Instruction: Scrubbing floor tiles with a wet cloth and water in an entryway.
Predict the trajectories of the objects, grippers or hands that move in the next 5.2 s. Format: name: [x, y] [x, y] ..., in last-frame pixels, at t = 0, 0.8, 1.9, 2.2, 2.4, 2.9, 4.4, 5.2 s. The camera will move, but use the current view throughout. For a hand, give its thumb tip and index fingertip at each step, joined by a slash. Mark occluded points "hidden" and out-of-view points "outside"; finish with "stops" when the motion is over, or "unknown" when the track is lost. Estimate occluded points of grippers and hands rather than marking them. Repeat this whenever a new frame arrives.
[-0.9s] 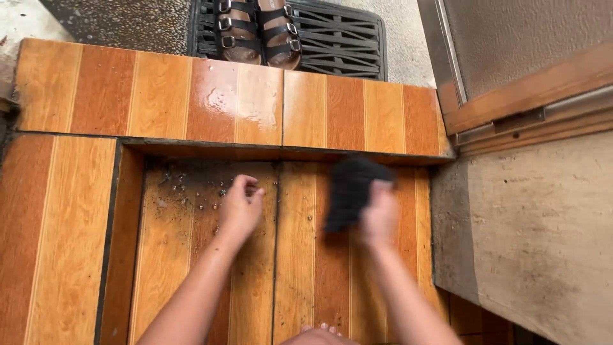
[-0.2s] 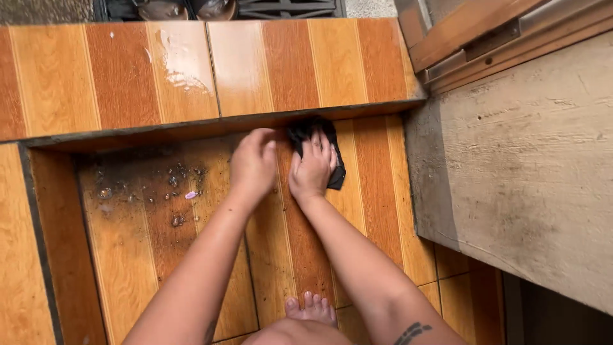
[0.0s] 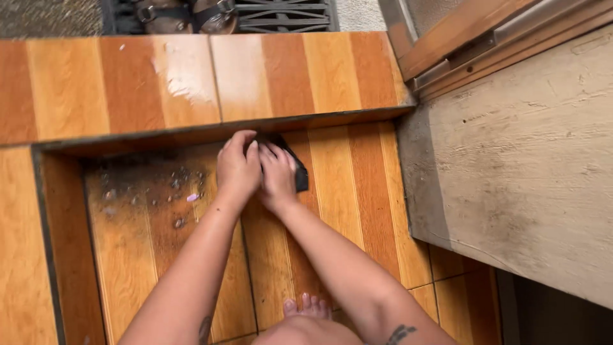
black cleaning cloth: [284, 165] [216, 174] [85, 202] [138, 180] [215, 190] [99, 208] [159, 276] [79, 195]
left hand: [255, 143]/[253, 133] [96, 203]/[99, 193] [7, 243]/outside outside outside [4, 242]/outside [3, 241]/outside [27, 233]/outside
right hand: [265, 168]/[267, 148] [190, 186]/[188, 163] [71, 228]/[56, 200] [146, 165]/[140, 166] [220, 202]/[224, 201] [104, 236]/[118, 211] [168, 291]/[149, 295] [85, 201]/[79, 170]

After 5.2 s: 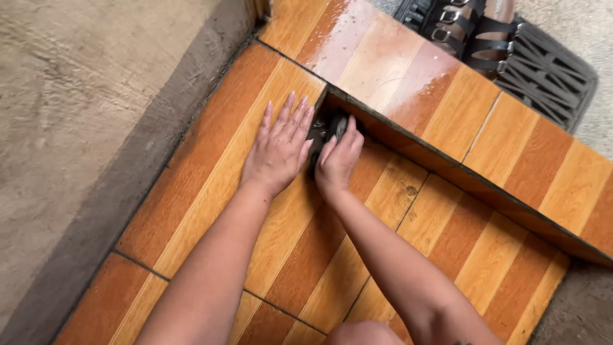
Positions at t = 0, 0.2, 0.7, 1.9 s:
black cleaning cloth: [331, 132] [321, 124] [315, 143] hidden
right hand: [330, 139]/[350, 117] [311, 138]/[330, 114] [310, 141]/[318, 121] unknown

